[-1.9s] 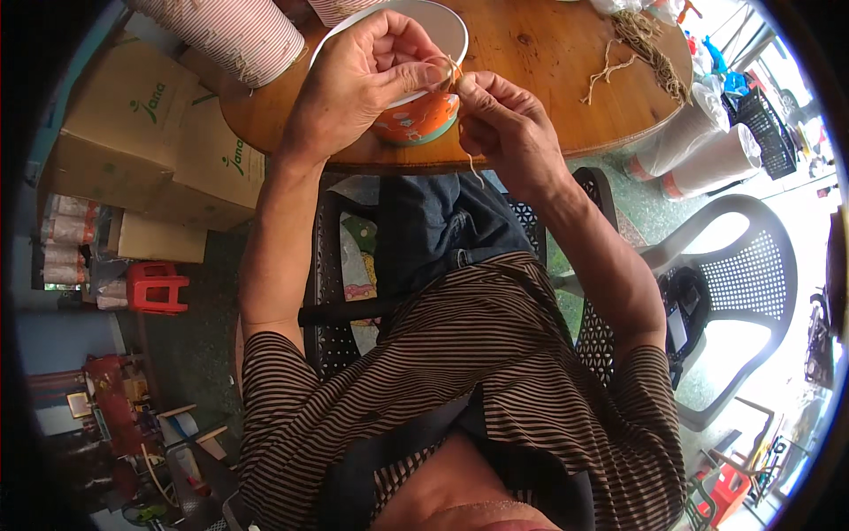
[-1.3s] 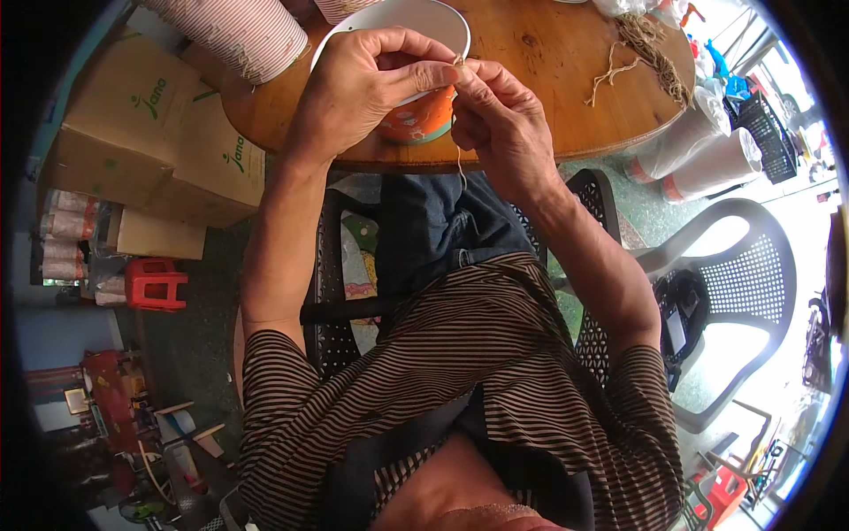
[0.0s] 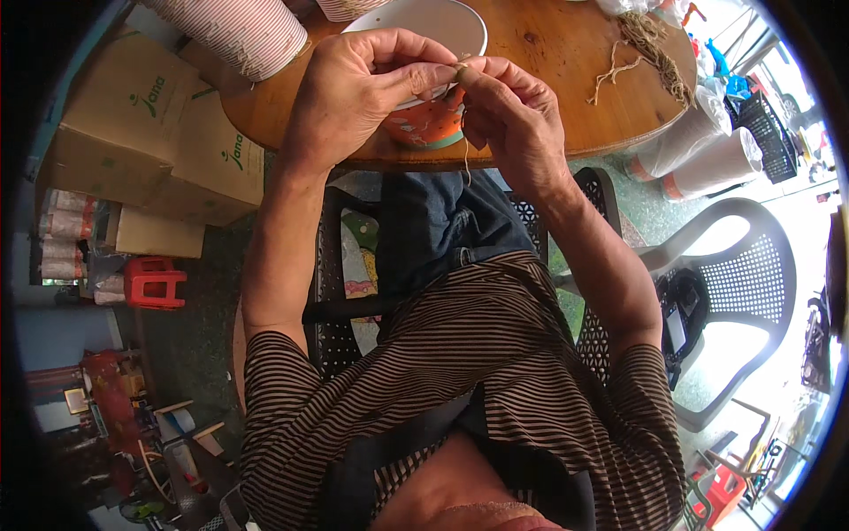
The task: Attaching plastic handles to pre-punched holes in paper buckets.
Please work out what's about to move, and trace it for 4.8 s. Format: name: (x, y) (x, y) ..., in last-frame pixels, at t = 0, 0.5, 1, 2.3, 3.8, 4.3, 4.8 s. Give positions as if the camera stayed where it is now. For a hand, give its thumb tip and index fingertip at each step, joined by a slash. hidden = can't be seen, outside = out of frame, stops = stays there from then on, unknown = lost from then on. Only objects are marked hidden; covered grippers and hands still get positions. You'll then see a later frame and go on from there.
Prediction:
orange paper bucket: (424, 101) (431, 96) (434, 95) (429, 96) (430, 74) (443, 71) (440, 75)
piece of tan twine: (463, 113) (472, 96) (477, 96) (473, 98) (501, 78) (515, 80) (588, 39)
left hand: (444, 68)/(452, 62) (442, 69)/(441, 69) (440, 65)/(445, 26) (435, 68)/(431, 30) (457, 80)/(460, 58) (482, 75)/(472, 70) (470, 70)/(466, 69)
right hand: (479, 73)/(459, 76) (465, 82)/(457, 82) (473, 74)/(463, 78) (471, 78)/(460, 83) (508, 63)/(496, 75) (510, 69)/(502, 66) (661, 50)/(640, 42)

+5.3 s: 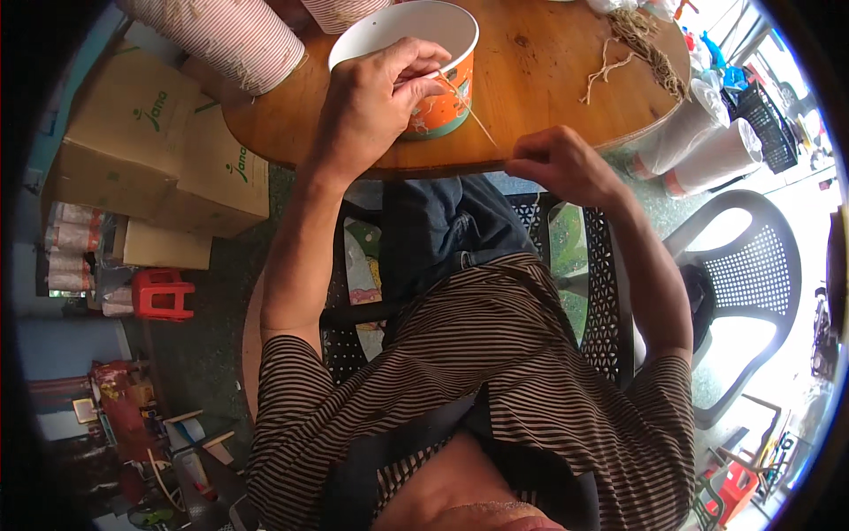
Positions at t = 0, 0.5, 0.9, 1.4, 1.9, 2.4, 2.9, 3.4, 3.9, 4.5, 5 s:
orange paper bucket: (417, 64) (438, 49) (383, 64) (412, 73) (411, 80) (452, 67) (474, 73) (484, 79) (481, 82) (486, 91) (479, 88)
piece of tan twine: (486, 133) (475, 152) (527, 97) (558, 77) (496, 123) (490, 144) (486, 156) (504, 146) (501, 147) stops
left hand: (441, 78)/(443, 56) (473, 88)/(475, 72) (359, 64)/(363, 55) (347, 97)/(359, 91) (334, 53)/(353, 24) (426, 85)/(438, 70) (482, 105)/(481, 90) (492, 120)/(496, 98) (480, 127)/(494, 95) (501, 97)/(517, 81) (517, 108)/(512, 105)
right hand: (515, 168)/(523, 166) (490, 186)/(500, 191) (672, 137)/(657, 121) (731, 137)/(733, 97) (666, 90)/(646, 96) (555, 122)/(530, 144) (527, 135)/(510, 157) (522, 135)/(502, 159) (522, 132)/(502, 158) stops

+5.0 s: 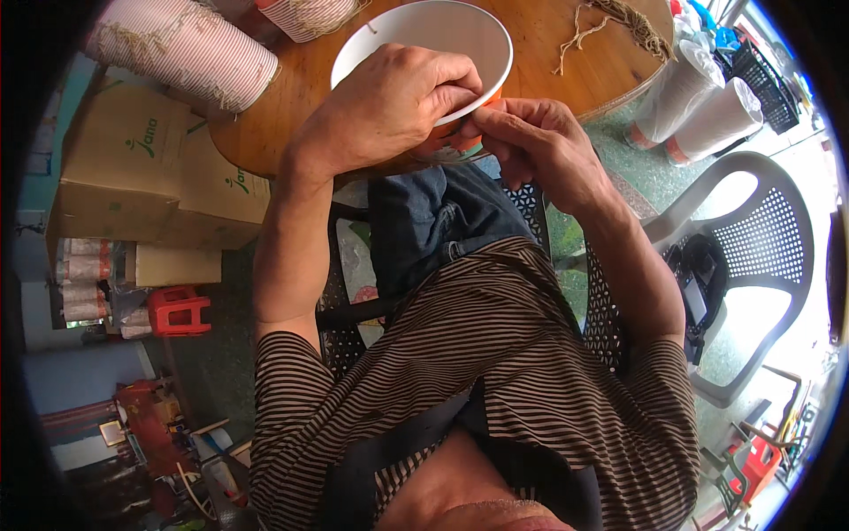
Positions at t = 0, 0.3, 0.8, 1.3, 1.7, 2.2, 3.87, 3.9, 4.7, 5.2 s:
orange paper bucket: (431, 77) (432, 81) (434, 84) (410, 78) (408, 111) (414, 113) (353, 136) (351, 146) (372, 304) (389, 295)
piece of tan twine: (458, 133) (479, 111) (478, 98) (479, 102) (486, 84) (497, 87) (463, 100) (458, 107) (411, 253) (389, 213)
left hand: (473, 91)/(470, 88) (452, 74)/(445, 77) (427, 53)/(424, 62) (477, 77)/(473, 82) (475, 82)/(487, 63) (493, 113)/(494, 88) (445, 82)/(437, 77) (440, 90)/(431, 86) (377, 225)/(383, 220) (363, 227)/(375, 222)
right hand: (484, 109)/(468, 140) (489, 116)/(475, 131) (496, 109)/(498, 64) (479, 105)/(468, 95) (486, 99)/(475, 101) (510, 89)/(493, 88) (477, 106)/(459, 132) (474, 113)/(458, 140) (431, 265)/(438, 267) (426, 228)/(420, 227)

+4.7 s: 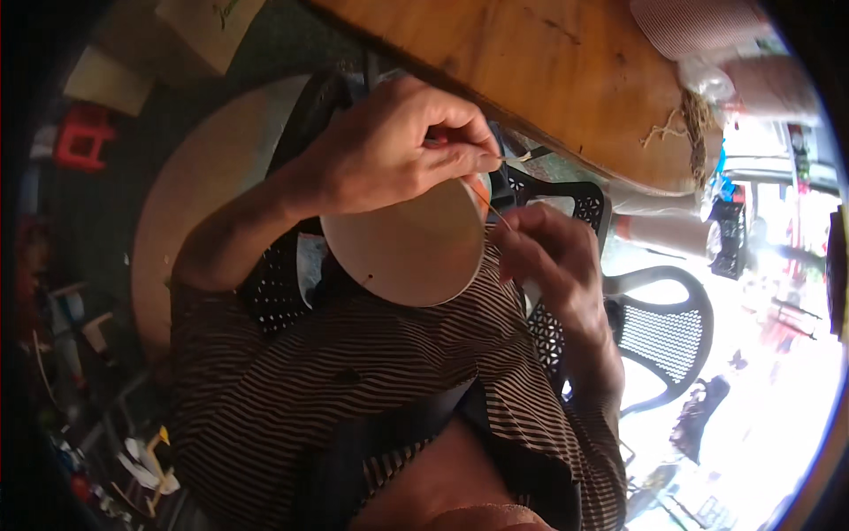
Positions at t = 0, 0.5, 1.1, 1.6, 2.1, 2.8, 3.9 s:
orange paper bucket: (405, 236) (430, 236) (438, 236) stops
piece of tan twine: (494, 210) (509, 159) (498, 167) (493, 170) (496, 157) hidden hidden
left hand: (491, 162)/(488, 158) (482, 155)/(479, 154) (462, 174)/(466, 167) (462, 168)/(459, 161) (468, 163)/(474, 155) (476, 164)/(501, 154) (476, 168)/(477, 168)
right hand: (506, 234)/(495, 234) (534, 200)/(519, 191) (522, 168)/(521, 158) (518, 186)/(508, 158) (503, 173)/(511, 162) (501, 182)/(495, 176) (483, 184)/(490, 168)

